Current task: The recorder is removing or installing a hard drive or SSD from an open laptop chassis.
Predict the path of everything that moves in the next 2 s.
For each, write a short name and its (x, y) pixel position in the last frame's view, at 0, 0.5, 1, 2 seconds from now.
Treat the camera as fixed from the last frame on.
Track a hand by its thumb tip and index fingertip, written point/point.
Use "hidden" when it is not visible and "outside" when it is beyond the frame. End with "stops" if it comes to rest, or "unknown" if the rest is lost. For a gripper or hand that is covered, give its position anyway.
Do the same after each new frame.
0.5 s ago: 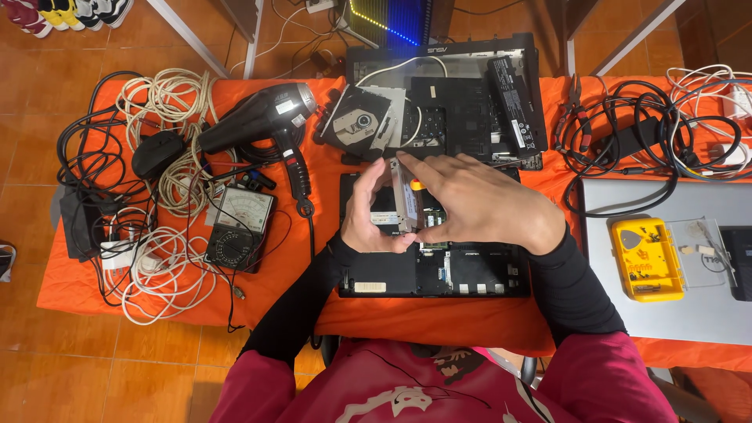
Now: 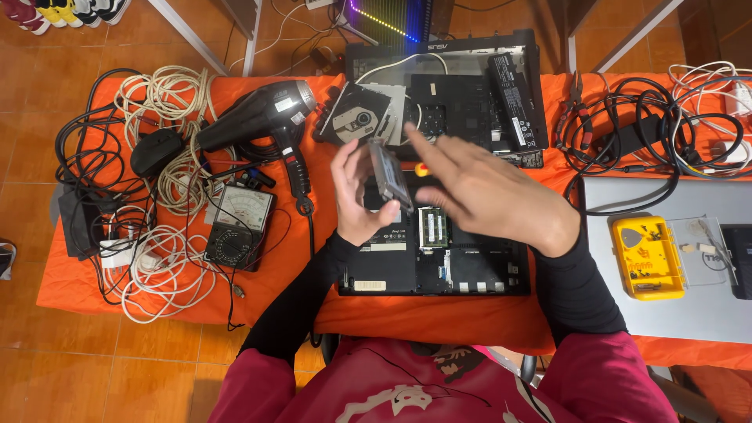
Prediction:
hard drive in metal caddy: (389, 174) (397, 167) (396, 157) (388, 167)
yellow and red screwdriver: (422, 169) (457, 142) (525, 123) outside
left hand: (397, 206)/(357, 141) (409, 190)/(377, 148) (403, 168)/(377, 131) (390, 184)/(370, 149)
right hand: (418, 208)/(413, 126) (445, 150)/(439, 118) (503, 114)/(507, 94) outside

